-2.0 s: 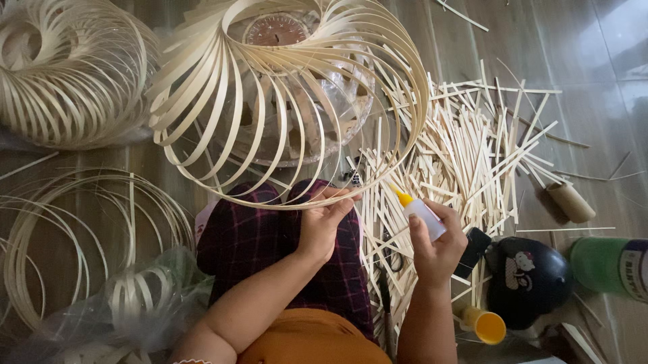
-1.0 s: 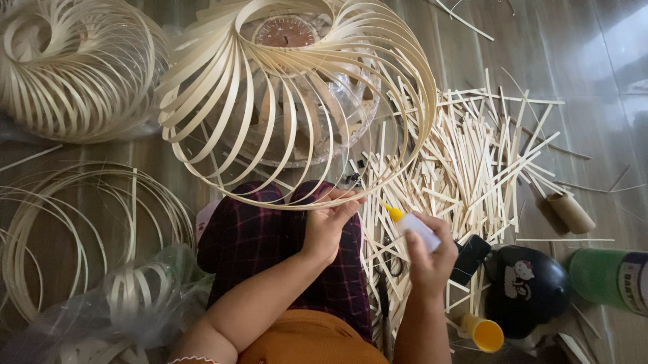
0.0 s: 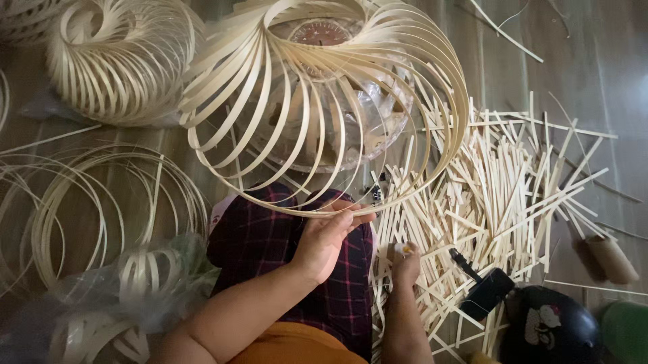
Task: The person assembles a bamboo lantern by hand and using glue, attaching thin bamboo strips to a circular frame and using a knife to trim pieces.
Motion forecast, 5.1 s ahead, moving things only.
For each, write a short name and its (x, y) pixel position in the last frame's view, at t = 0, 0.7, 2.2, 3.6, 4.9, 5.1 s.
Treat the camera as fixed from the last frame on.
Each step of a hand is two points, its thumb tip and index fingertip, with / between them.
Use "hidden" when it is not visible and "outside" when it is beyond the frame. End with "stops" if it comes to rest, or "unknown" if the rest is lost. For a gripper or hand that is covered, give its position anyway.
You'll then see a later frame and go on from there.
unfinished spiral bamboo lantern frame: (324, 103) (319, 103) (328, 101) (360, 99) (357, 105) (353, 103)
left hand: (347, 214)/(357, 209) (350, 216)/(359, 210) (341, 213)/(350, 205) (314, 181)/(325, 186) (317, 190)/(325, 182) (299, 184)/(309, 172)
right hand: (395, 251)/(404, 243) (389, 254)/(404, 242) (378, 202)/(386, 185) (436, 201)/(425, 193) (458, 202)/(431, 194) (462, 196)/(436, 190)

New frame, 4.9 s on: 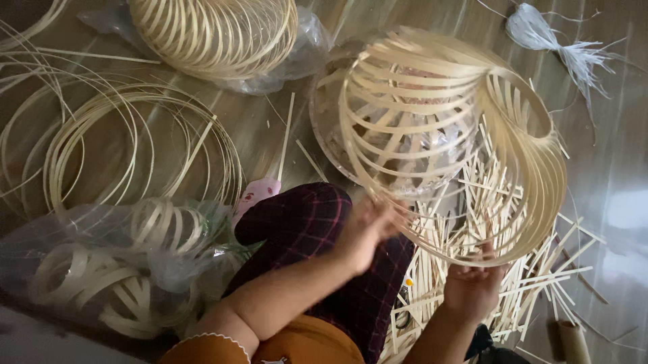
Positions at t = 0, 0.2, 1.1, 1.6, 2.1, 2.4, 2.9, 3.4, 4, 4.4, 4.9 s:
unfinished spiral bamboo lantern frame: (453, 145) (452, 142) (444, 135) (448, 135) (428, 139) (442, 147) (430, 130) (448, 128) (446, 125) (435, 115) (423, 115)
knife with long wooden handle: hidden hidden hidden hidden hidden hidden hidden hidden (375, 344) (415, 347) (391, 326)
left hand: (394, 210)/(397, 203) (386, 199)/(390, 189) (410, 246)/(413, 214) (410, 246)/(416, 220) (396, 237)/(403, 226) (362, 228)/(370, 224) (369, 220)/(376, 214) (383, 212)/(390, 207) (382, 209)/(389, 202) (378, 201)/(386, 193) (384, 210)/(386, 200)
right hand: (504, 263)/(482, 247) (507, 258)/(487, 244) (417, 242)/(417, 235) (423, 246)/(422, 238) (463, 260)/(457, 242) (478, 252)/(467, 239) (435, 268)/(431, 263) (387, 315)/(394, 321) (387, 326)/(390, 325) (460, 338)/(454, 332) (411, 306)/(406, 291)

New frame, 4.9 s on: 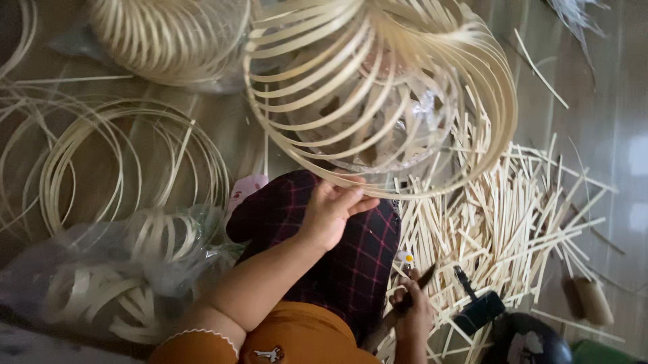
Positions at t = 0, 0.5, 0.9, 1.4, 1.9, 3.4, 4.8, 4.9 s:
unfinished spiral bamboo lantern frame: (381, 86) (376, 90) (375, 93) (371, 95) stops
knife with long wooden handle: (401, 306) (484, 268) (506, 255) (513, 232) (515, 240) (501, 237) (491, 233) (495, 235)
left hand: (359, 190)/(362, 179) (362, 193)/(371, 184) (364, 196)/(369, 190) (368, 202)/(371, 197) (366, 202)/(369, 196) (361, 202)/(362, 196) stops
right hand: (418, 283)/(413, 269) (427, 241)/(429, 233) (428, 228)/(440, 227) (424, 223)/(439, 228) (413, 225)/(438, 228) (394, 222)/(424, 217) (394, 210)/(410, 219) (399, 217)/(413, 222)

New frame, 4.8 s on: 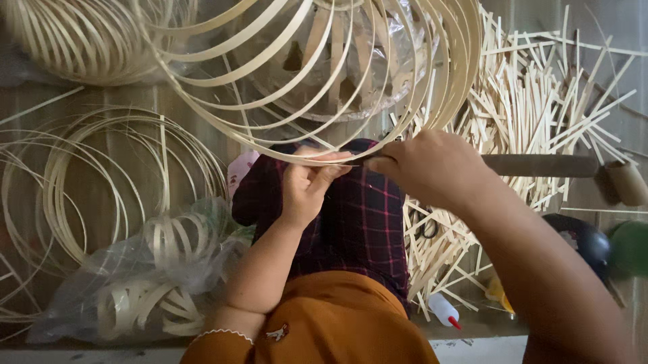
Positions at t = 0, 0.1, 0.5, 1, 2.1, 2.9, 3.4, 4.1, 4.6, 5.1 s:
unfinished spiral bamboo lantern frame: (309, 42) (309, 41) (303, 30) (313, 33) (311, 41) (309, 42) (309, 38) (310, 35) (314, 35) (319, 27)
knife with long wooden handle: (482, 165) (487, 165) (448, 168) (430, 161) (488, 171) (465, 176) (470, 171) (424, 153) (409, 154) (404, 157)
left hand: (335, 165)/(333, 158) (333, 163)/(332, 154) (329, 153)/(329, 145) (333, 156)/(333, 145) (340, 162)/(344, 153) (335, 160)/(340, 152) (334, 160)/(338, 153) (331, 154)/(330, 146) stops
right hand: (369, 166)/(392, 169) (377, 172)/(397, 171) (413, 152)/(413, 136) (390, 149)/(387, 140) (385, 176)/(401, 163) (368, 174)/(396, 167) (378, 175)/(400, 170) (391, 152)/(401, 131) (380, 146)/(387, 138) (377, 149)/(385, 137)

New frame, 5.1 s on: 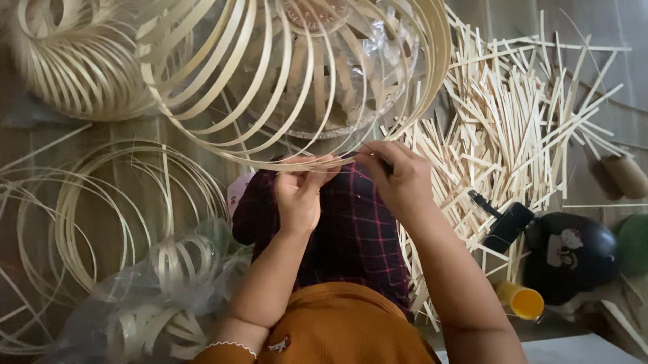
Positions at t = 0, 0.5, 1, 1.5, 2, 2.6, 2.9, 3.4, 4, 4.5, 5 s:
knife with long wooden handle: (385, 165) (408, 159) (405, 161) (423, 233) (412, 244) stops
left hand: (319, 166)/(316, 158) (316, 165)/(309, 159) (316, 166)/(310, 159) (291, 164)/(287, 155) (302, 160)/(300, 153) (303, 161)/(302, 154) (305, 161)/(303, 154) (306, 160)/(303, 153) (304, 163)/(301, 156) (300, 162)/(297, 157) (310, 171)/(306, 166)
right hand: (360, 158)/(366, 147) (394, 131)/(405, 131) (394, 136)/(406, 133) (417, 217)/(425, 223) (401, 154)/(403, 148) (340, 154)/(338, 147) (339, 152)/(339, 148) (343, 150)/(339, 147) (342, 151)/(340, 148) (350, 156)/(354, 148) (374, 150)/(368, 142)

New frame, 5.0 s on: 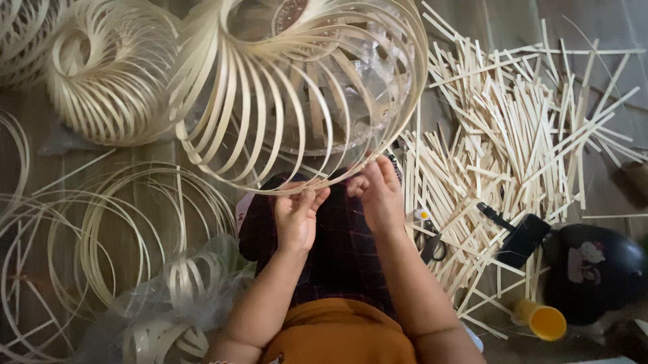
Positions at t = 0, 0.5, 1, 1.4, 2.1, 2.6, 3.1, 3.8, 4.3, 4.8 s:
unfinished spiral bamboo lantern frame: (299, 78) (295, 83) (295, 84) (302, 91) (301, 81) (294, 79) stops
white glue bottle with yellow nozzle: (421, 215) (421, 215) (421, 215) (425, 215) (429, 215) (435, 198) (431, 192) stops
left hand: (309, 187)/(305, 183) (313, 190)/(307, 184) (311, 191)/(305, 185) (315, 198)/(313, 188) (314, 194)/(316, 184) (326, 186)/(329, 178) (327, 187)/(331, 177) (329, 187)/(333, 178) stops
right hand: (371, 165)/(365, 156) (358, 160)/(366, 150) (377, 162)/(374, 153) (424, 194)/(424, 186) (416, 212)/(431, 202) (425, 207)/(437, 191) (414, 198)/(434, 177) (413, 192)/(432, 176) (415, 197)/(434, 182) (414, 195)/(433, 181)

